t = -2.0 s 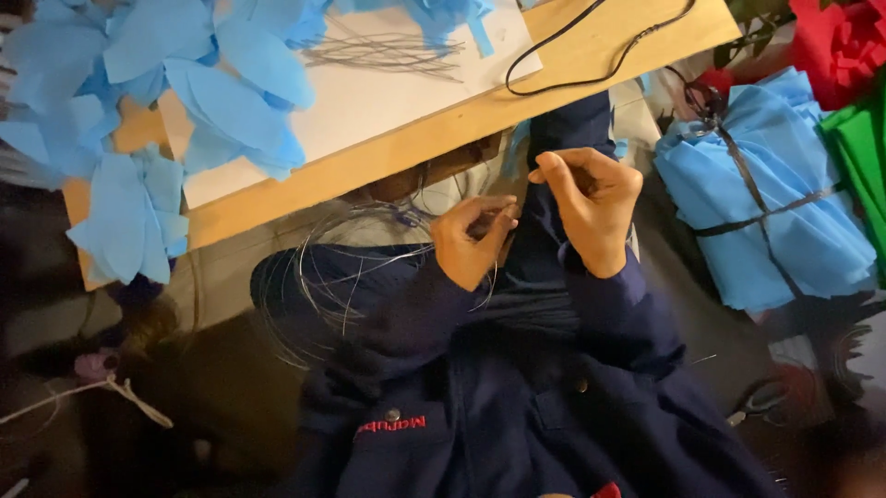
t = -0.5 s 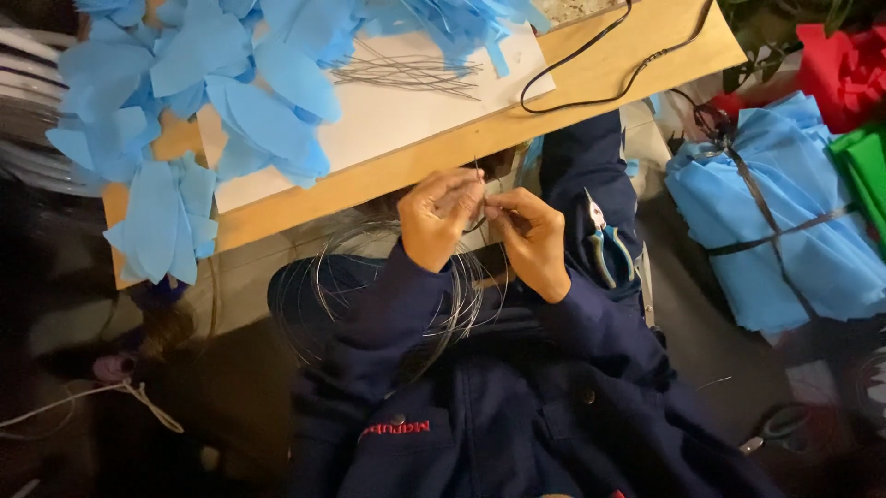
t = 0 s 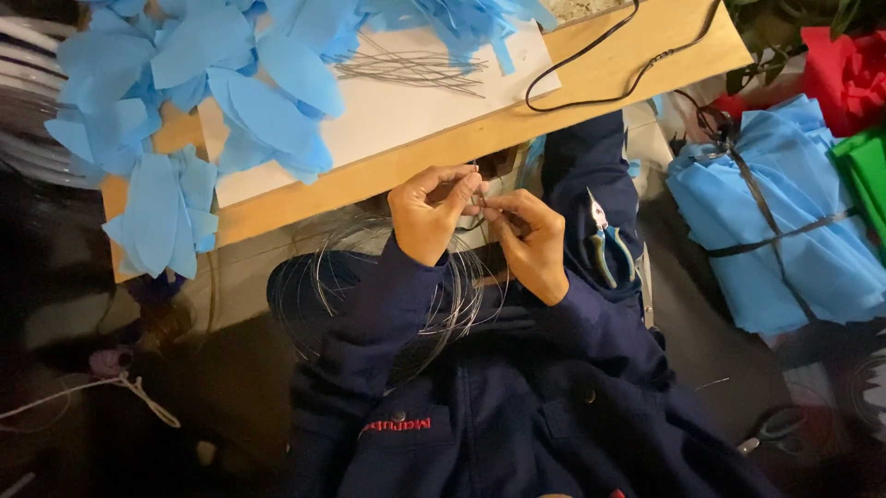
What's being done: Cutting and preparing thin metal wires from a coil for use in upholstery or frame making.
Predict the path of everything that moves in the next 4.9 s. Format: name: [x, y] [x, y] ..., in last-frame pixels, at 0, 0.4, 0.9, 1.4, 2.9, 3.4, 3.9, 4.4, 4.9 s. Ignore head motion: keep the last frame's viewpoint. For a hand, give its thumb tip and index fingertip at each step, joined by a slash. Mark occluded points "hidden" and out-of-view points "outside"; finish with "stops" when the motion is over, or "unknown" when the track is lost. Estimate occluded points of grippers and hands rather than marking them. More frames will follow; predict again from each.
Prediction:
short straight piece of wire: [479, 188] [480, 189] [482, 189] [483, 191] [423, 171] [441, 177] [378, 156] [421, 178] [439, 193]
left hand: [480, 174]/[473, 171] [475, 176]/[473, 171] [481, 179]/[477, 176] [478, 184]/[476, 179] [416, 159]/[420, 161] [470, 200]/[461, 206] [385, 157]/[382, 164] [450, 188]/[447, 198] [469, 200]/[468, 211]
right hand: [486, 211]/[483, 207] [487, 211]/[483, 204] [488, 212]/[486, 206] [488, 213]/[485, 209] [457, 244]/[457, 232] [469, 224]/[470, 221] [498, 243]/[495, 217] [519, 232]/[497, 215] [501, 230]/[498, 224]

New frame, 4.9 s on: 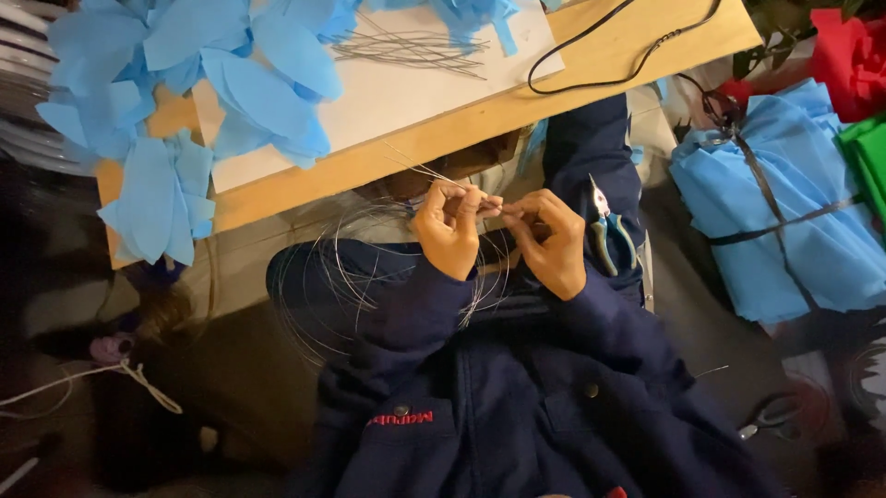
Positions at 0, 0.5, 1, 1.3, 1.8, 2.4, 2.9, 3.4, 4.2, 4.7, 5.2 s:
blue-handled needle-nose pliers: [606, 223] [606, 223] [604, 221] [597, 231] [511, 280] [501, 274] [496, 262] [498, 263] [502, 268] [508, 270] [518, 278]
short straight piece of wire: [443, 178] [451, 204] [426, 238] [425, 241] hidden hidden hidden hidden hidden [436, 281] hidden
left hand: [474, 185]/[473, 197] [508, 209]/[508, 219] [462, 224]/[465, 234] [465, 231]/[469, 238] [453, 234]/[455, 241] [449, 247]/[449, 255] [457, 254]/[454, 260] [459, 257]/[456, 263] [464, 261]/[461, 267] [475, 256]/[481, 264] [462, 236]/[460, 244]
right hand: [507, 217]/[504, 211] [514, 221]/[517, 223] [580, 247]/[611, 237] [591, 248]/[601, 247] [510, 305]/[512, 310] [501, 306]/[497, 298] [491, 299]/[491, 293] [491, 298]/[500, 292] [483, 293]/[500, 304] [494, 294]/[503, 301] [511, 317]/[508, 293]

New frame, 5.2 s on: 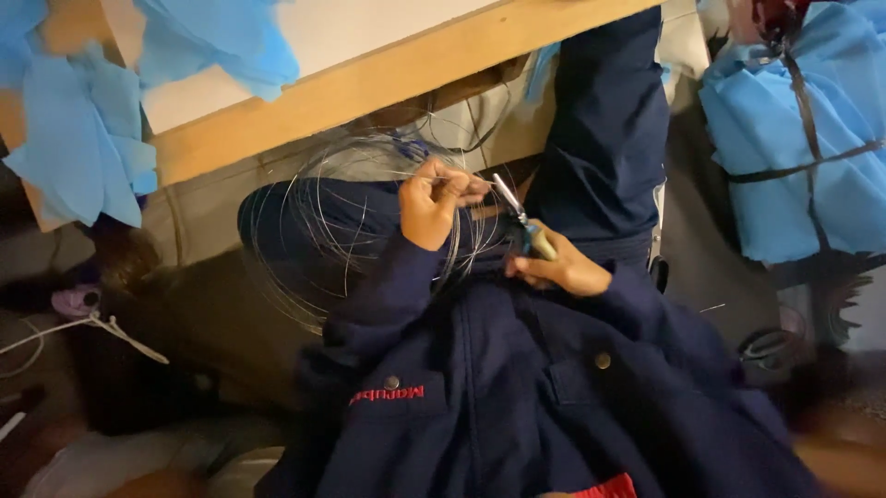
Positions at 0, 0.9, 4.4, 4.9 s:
blue-handled needle-nose pliers: [523, 220] [635, 162] stops
left hand: [463, 173]/[460, 183] [493, 193]/[490, 202] [525, 203]/[521, 192] [528, 209]/[525, 199]
right hand: [514, 262]/[511, 235] [610, 185]/[639, 173] unknown

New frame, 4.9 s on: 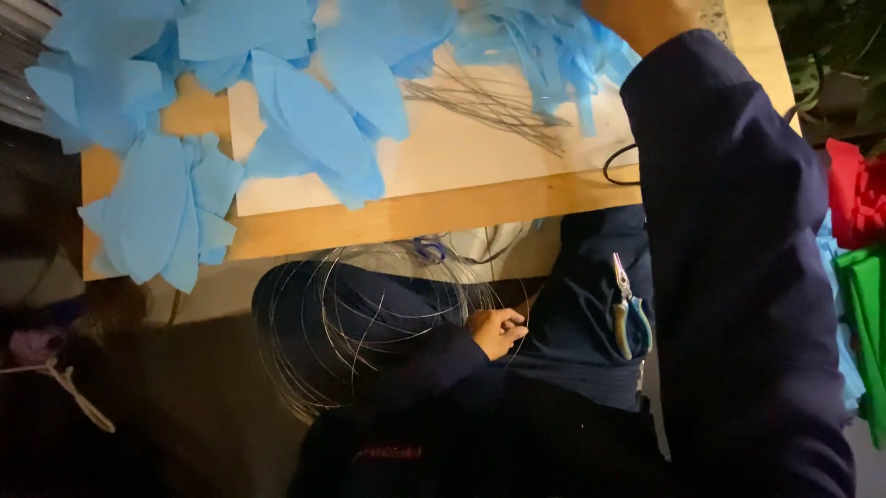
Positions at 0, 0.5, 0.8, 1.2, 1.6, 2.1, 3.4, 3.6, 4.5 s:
coil of thin metal wire: [371, 321] [372, 322] [371, 323] [365, 326] [360, 322] [369, 333] [365, 323] [366, 327] [392, 293]
short straight piece of wire: hidden hidden hidden hidden hidden [544, 301] [503, 278] [523, 281] [675, 299]
left hand: [521, 329]/[518, 320] [523, 332]/[520, 322] [521, 331]/[518, 322] [520, 331]/[518, 322] [504, 308]/[506, 310] [457, 294]/[465, 298] [429, 313]/[434, 312] [448, 326]/[447, 318] [663, 327]/[679, 323]

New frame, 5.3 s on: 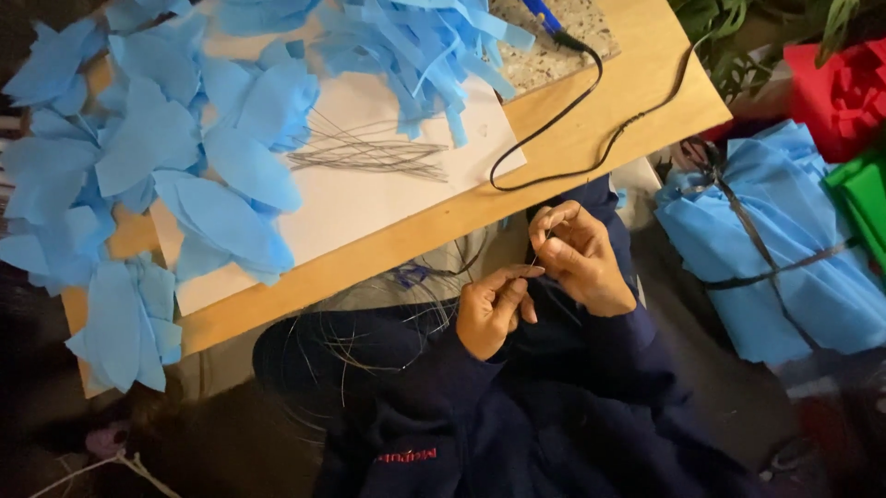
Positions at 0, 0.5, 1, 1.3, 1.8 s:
coil of thin metal wire: [367, 339] [367, 339] [353, 359] [357, 360] [363, 349]
short straight piece of wire: [540, 252] [535, 276] [518, 301] [516, 311] [531, 307]
left hand: [520, 279]/[539, 273] [515, 310]/[535, 301] [456, 344]/[473, 328] [451, 347]/[470, 333] [459, 349]/[466, 330]
right hand: [544, 241]/[549, 224] [543, 260]/[547, 246] [536, 283]/[548, 273] [537, 290]/[549, 284] [541, 304]/[549, 291]

